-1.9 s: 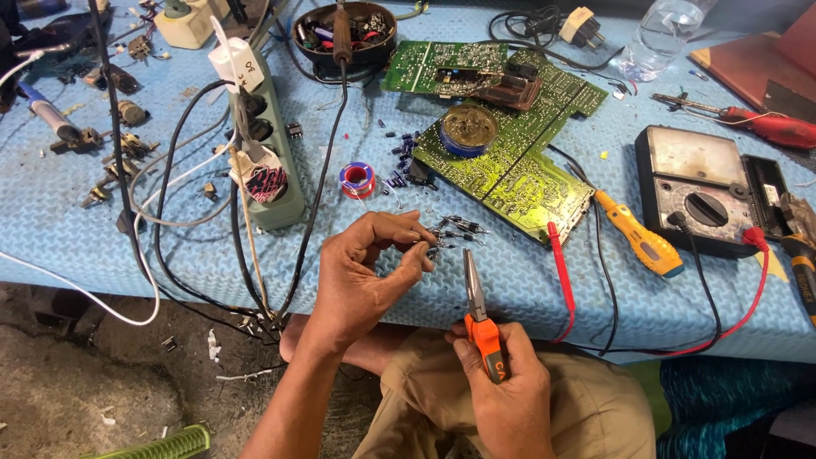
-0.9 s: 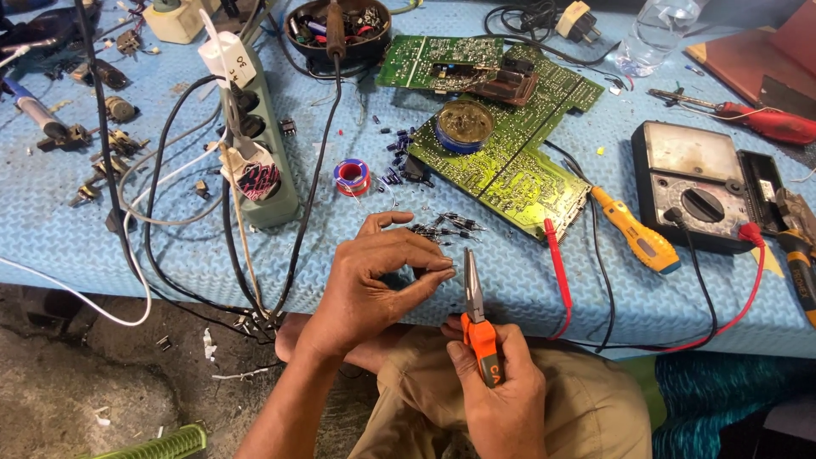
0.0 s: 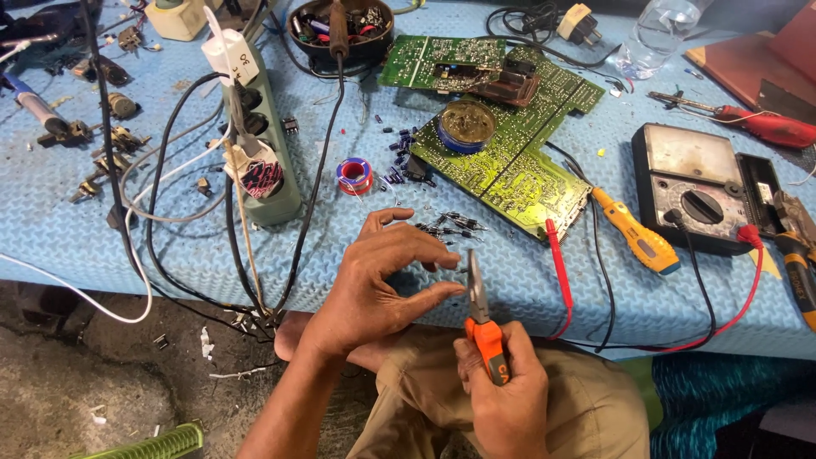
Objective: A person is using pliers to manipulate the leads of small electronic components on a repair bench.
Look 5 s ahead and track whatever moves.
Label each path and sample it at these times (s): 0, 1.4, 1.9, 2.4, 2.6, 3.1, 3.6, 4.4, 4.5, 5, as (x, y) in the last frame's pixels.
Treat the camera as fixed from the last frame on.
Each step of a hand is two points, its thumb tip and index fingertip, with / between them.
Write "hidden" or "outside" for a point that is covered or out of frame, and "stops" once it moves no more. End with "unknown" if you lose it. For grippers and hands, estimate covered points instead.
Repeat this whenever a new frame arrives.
right hand: (461, 341)/(473, 355) (471, 335)/(485, 351) (468, 333)/(484, 351) (468, 334)/(488, 353) (468, 335)/(488, 354) (468, 334)/(489, 353) (469, 336)/(488, 353) (466, 339)/(480, 350) (466, 339)/(479, 350) (467, 339)/(489, 356)

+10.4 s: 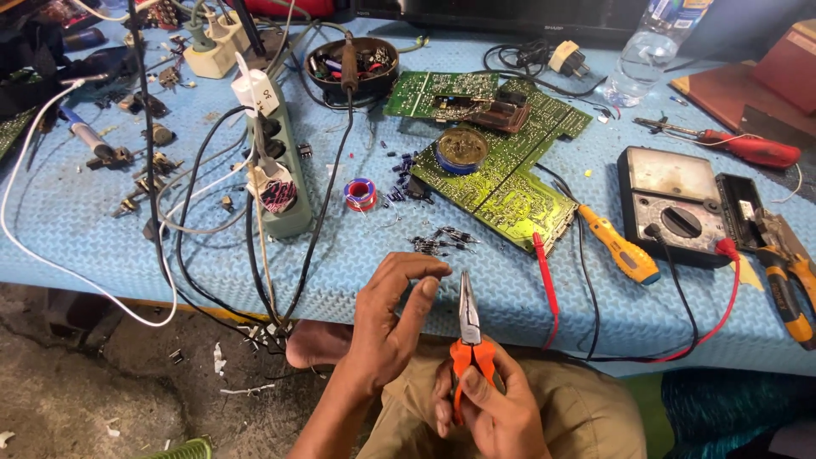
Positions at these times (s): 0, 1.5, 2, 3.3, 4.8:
orange-handled needle-nose pliers: (471, 347) (434, 390) (448, 356) (447, 389) (436, 414)
left hand: (429, 284)/(445, 273) (433, 364)/(463, 344) (451, 356)/(474, 323) (442, 404)/(466, 345) (433, 425)/(458, 378)
right hand: (465, 371)/(453, 363) (475, 392)/(491, 380) (474, 368)/(472, 354) (470, 395)/(472, 380) (473, 415)/(469, 406)

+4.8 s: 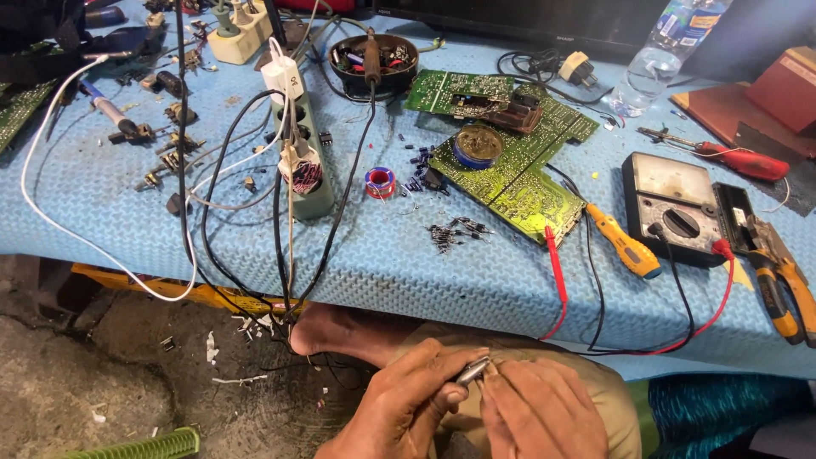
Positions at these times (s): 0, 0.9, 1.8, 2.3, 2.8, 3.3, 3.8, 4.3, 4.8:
orange-handled needle-nose pliers: (462, 379) (460, 378) (457, 387) (443, 392) (428, 383) (416, 384) (409, 369) (387, 362) (388, 329)
small black diode: hidden hidden (480, 377) (469, 375) (476, 376) (468, 375) (454, 359) (458, 249) (449, 235)
left hand: (460, 388)/(482, 348) (456, 389)/(477, 346) (464, 403)/(480, 347) (454, 405)/(472, 338) (449, 391)/(464, 338) (460, 376)/(454, 383) (443, 356)/(437, 371) (417, 330)/(414, 340) (379, 286)/(413, 289)
right hand: (491, 385)/(487, 377) (486, 383)/(485, 380) (483, 392)/(477, 391) (474, 384)/(474, 383) (480, 382)/(488, 380) (479, 380)/(478, 382) (463, 365)/(463, 367) (466, 254)/(466, 255) (443, 303)/(449, 293)

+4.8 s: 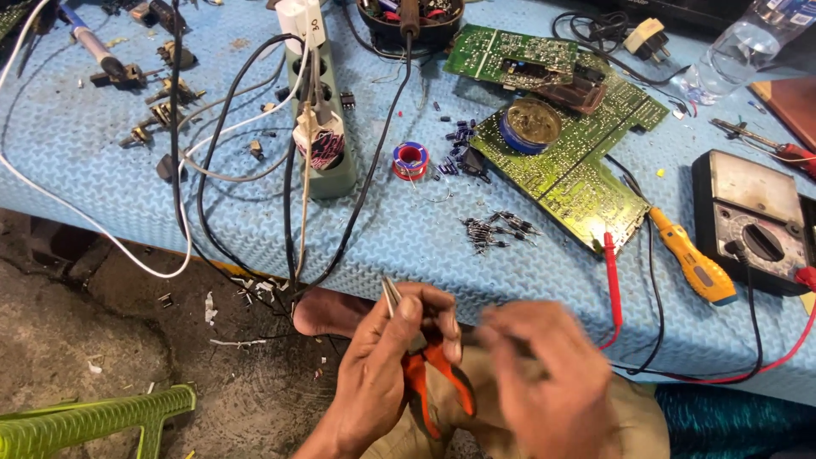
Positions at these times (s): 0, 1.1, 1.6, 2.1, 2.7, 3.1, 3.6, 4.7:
orange-handled needle-nose pliers: (418, 353) (568, 312) (554, 313) (556, 313) (581, 313) (544, 320) (536, 315) (733, 232)
left hand: (411, 301)/(449, 305) (506, 254)/(500, 251) (514, 255)/(510, 253) (511, 251)/(505, 253) (518, 245)/(522, 226) (517, 243)/(513, 229) (520, 246)/(514, 235) (503, 227)/(497, 224)
right hand: (487, 328)/(492, 314) (561, 347)/(523, 300) (543, 344)/(515, 301) (543, 347)/(516, 302) (560, 342)/(557, 296) (532, 348)/(535, 301) (528, 345)/(539, 291) (702, 253)/(742, 220)

